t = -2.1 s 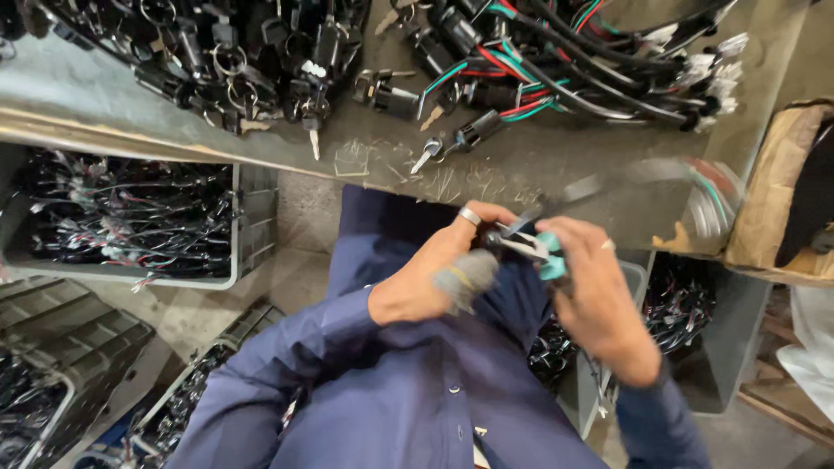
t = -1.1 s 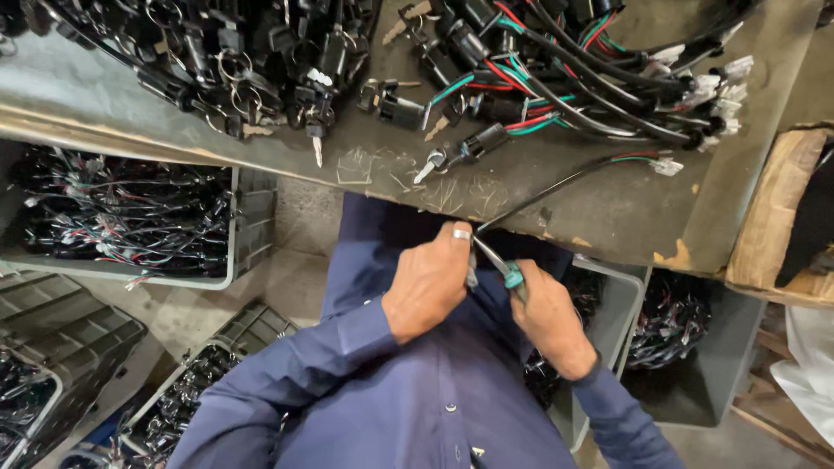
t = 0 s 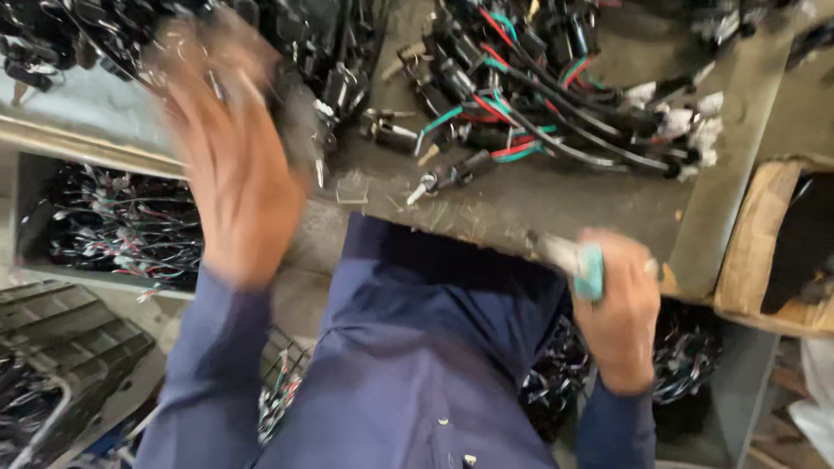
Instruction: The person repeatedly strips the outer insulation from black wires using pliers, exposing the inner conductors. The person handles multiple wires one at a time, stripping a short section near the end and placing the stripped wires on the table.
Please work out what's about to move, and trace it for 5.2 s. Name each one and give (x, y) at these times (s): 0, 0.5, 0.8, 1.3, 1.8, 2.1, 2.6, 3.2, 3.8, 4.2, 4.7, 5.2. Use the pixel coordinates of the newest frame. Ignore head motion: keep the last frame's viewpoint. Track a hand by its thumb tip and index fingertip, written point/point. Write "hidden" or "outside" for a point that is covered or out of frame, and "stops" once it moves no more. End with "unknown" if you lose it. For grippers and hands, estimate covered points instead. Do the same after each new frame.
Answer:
teal-handled needle-nose pliers: (581, 263) (566, 211) stops
key switch with black cable: hidden (531, 74) (611, 277) (576, 296) (578, 260) (601, 267) (610, 274) (604, 288) (537, 195) (561, 224) (586, 228) (591, 245)
left hand: (300, 151)/(286, 115) (506, 126)/(537, 64) (517, 301)/(530, 290) (515, 322)/(528, 286) (504, 297)/(515, 272) (505, 294)/(522, 273) (494, 296)/(504, 258) (485, 296)/(505, 260) (492, 261)/(497, 225) (512, 299)/(519, 259) (541, 299)/(544, 238) (525, 293)/(529, 255)
right hand: (561, 277)/(584, 248) (633, 222)/(605, 177) (793, 262)/(727, 231) (775, 322)/(690, 318) (776, 219)/(730, 224) (538, 287)/(534, 272) (514, 282)/(531, 273) (514, 284)/(522, 282) (496, 294)/(501, 255) (505, 299)/(503, 272) (533, 300)/(543, 268) (521, 277)/(504, 244)

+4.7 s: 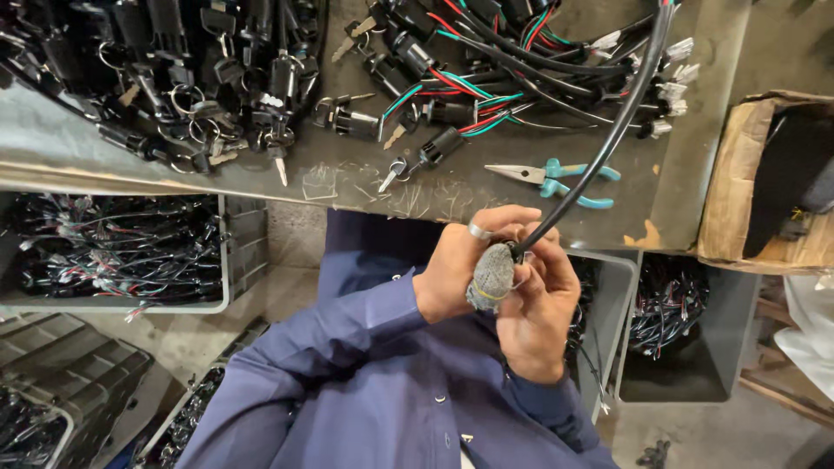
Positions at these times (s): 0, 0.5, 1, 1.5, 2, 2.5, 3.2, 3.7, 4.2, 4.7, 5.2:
teal-handled needle-nose pliers: (550, 179) (550, 179) (601, 239) (526, 272) (512, 278) (510, 266) (498, 260) (492, 267) (485, 279) (491, 269) (558, 189)
key switch with black cable: (573, 193) (578, 212) (535, 183) (567, 242) (551, 228) (527, 179) (512, 186) (514, 185) (521, 214) (527, 202) hidden
left hand: (531, 273)/(530, 209) (515, 267)/(515, 227) (472, 236)/(481, 189) (483, 278)/(500, 232) (476, 277)/(490, 226) (463, 251)/(476, 230) (465, 264)/(459, 251) (439, 257)/(440, 225) (457, 289)/(472, 249) (445, 277)/(441, 227) (380, 132)/(392, 88)
right hand: (524, 273)/(533, 239) (506, 254)/(487, 220) (547, 245)/(568, 233) (525, 271)/(524, 252) (507, 271)/(513, 247) (517, 281)/(509, 248) (513, 275)/(502, 249) (495, 284)/(497, 262) (470, 284)/(477, 263) (488, 275)/(492, 257) (581, 226)/(580, 184)

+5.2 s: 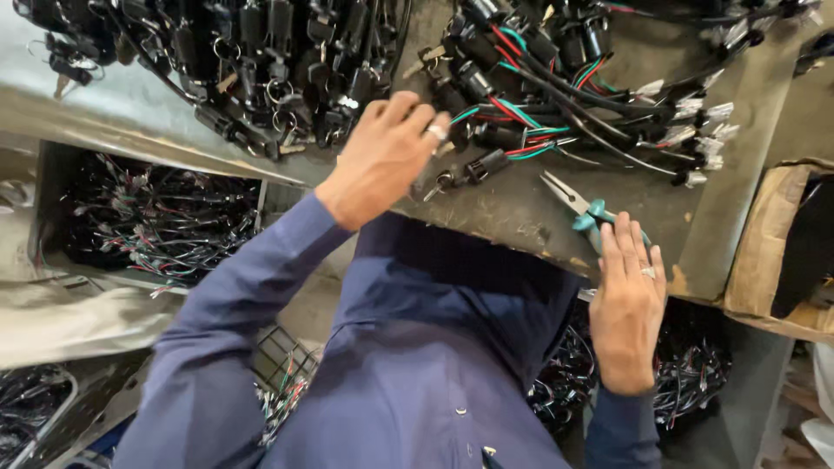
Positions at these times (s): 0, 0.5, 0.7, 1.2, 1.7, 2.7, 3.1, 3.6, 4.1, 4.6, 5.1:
teal-handled needle-nose pliers: (590, 215) (639, 169) (639, 169) (639, 169) (639, 169) (639, 169) (639, 169) (639, 169) (639, 169) (639, 169) (638, 188)
key switch with black cable: hidden (539, 201) (514, 208) (578, 234) (620, 247) (622, 288) (616, 288) (616, 281) (577, 212) (618, 269) (570, 194)
left hand: (428, 144)/(446, 106) (461, 255)/(468, 211) (468, 268)/(478, 247) (524, 288)/(526, 261) (525, 285)/(534, 271) (511, 280)/(531, 255) (506, 292)/(533, 255) (493, 302)/(537, 264) (510, 255)/(514, 219) (529, 266)/(545, 250) (511, 227)/(523, 202)
right hand: (608, 255)/(610, 215) (602, 109)/(582, 99) (547, 118)/(553, 98) (806, 198)/(734, 188) outside/(813, 219) (558, 282)/(562, 269) (530, 277)/(539, 270) (528, 281)/(538, 271) (513, 283)/(516, 249) (529, 291)/(529, 274) (609, 204)/(656, 192)

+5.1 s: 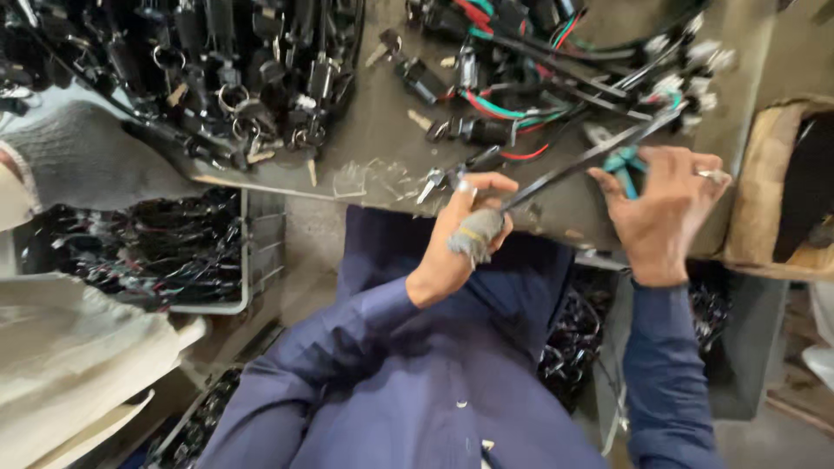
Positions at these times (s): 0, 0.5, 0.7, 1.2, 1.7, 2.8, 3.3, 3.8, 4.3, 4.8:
teal-handled needle-nose pliers: (622, 163) (534, 270) (541, 265) (519, 263) (513, 270) (577, 197) (635, 172) stops
key switch with black cable: (554, 176) (583, 256) (586, 261) (522, 194) (526, 201) hidden hidden hidden hidden hidden
key switch with black cable: hidden hidden hidden hidden hidden hidden (574, 153) (521, 253) (605, 253) (594, 235)
left hand: (497, 216)/(507, 188) (500, 266)/(520, 232) (499, 279)/(516, 234) (484, 265)/(481, 246) (463, 269)/(466, 237) (345, 95)/(349, 36) (522, 242)/(548, 208) (478, 267)/(485, 246) (563, 318)/(580, 255) (511, 286)/(518, 268)
right hand: (594, 180)/(639, 164) (530, 285)/(530, 253) (542, 273)/(538, 245) (537, 289)/(528, 252) (519, 287)/(516, 265) (564, 241)/(594, 205) (609, 147)/(574, 141) (619, 106)/(607, 117) (641, 243)/(611, 249) (712, 187)/(666, 201)

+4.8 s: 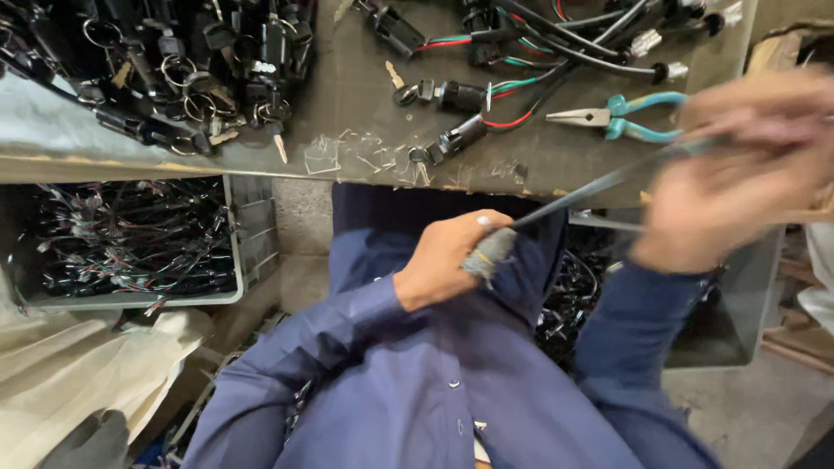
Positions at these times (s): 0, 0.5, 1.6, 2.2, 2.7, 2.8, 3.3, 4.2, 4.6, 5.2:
teal-handled needle-nose pliers: (616, 117) (616, 117) (616, 117) (616, 117) (616, 117) (591, 138) (517, 248) (494, 228) (488, 237) (481, 252)
key switch with black cable: (586, 191) (584, 216) (561, 189) (570, 195) (568, 159) (565, 153) (581, 213) (513, 152) (512, 159) (512, 190)
left hand: (503, 251)/(509, 232) (488, 259)/(492, 224) (473, 219)/(468, 192) (504, 247)/(506, 205) (473, 199)/(494, 180) (468, 189)/(487, 170) (494, 243)/(508, 199) (469, 233)/(461, 214) (446, 227)/(444, 203) (446, 255)/(453, 207)
right hand: (716, 127)/(665, 147) (530, 240)/(531, 223) (496, 248)/(483, 216) (502, 252)/(504, 229) (570, 168)/(602, 130) (590, 158)/(632, 129) (516, 266)/(518, 233) (526, 252)/(512, 218) (509, 254)/(505, 228) (487, 264)/(485, 237)

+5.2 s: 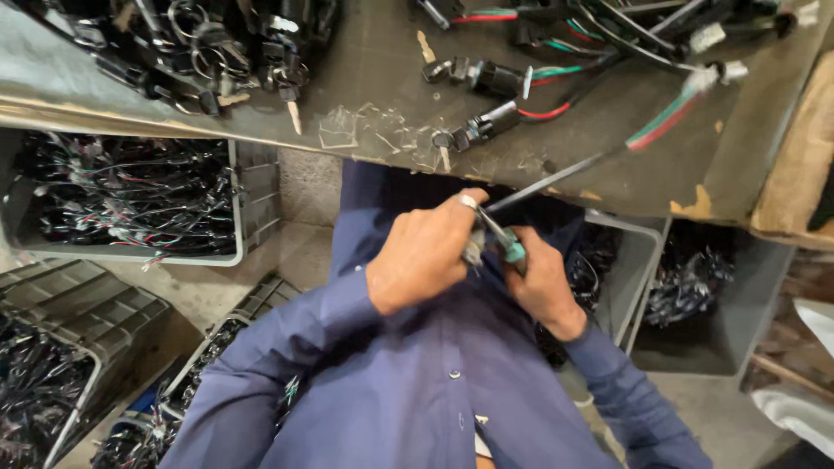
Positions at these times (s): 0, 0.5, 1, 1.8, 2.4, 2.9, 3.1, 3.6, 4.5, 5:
teal-handled needle-nose pliers: (509, 245) (506, 245) (535, 254) (712, 108) (747, 97) stops
key switch with black cable: (547, 181) (554, 163) (611, 215) hidden hidden hidden hidden hidden hidden hidden
key switch with black cable: hidden hidden hidden outside (581, 181) (642, 198) (638, 192) (639, 226) (598, 162) (666, 230)
left hand: (467, 242)/(482, 192) (460, 223)/(469, 183) (511, 295)/(543, 245) outside (512, 243)/(526, 213) (537, 248)/(540, 232) (527, 254)/(534, 195) (509, 251)/(540, 212) (522, 226)/(534, 169) (563, 239)/(573, 202)
right hand: (505, 255)/(507, 226) (500, 264)/(502, 234) (498, 247)/(512, 227) (661, 152)/(683, 110) outside/(767, 101) (716, 199)/(648, 194) (600, 210)/(596, 183) (539, 228)/(584, 186) (505, 256)/(516, 210) (566, 253)/(567, 225)

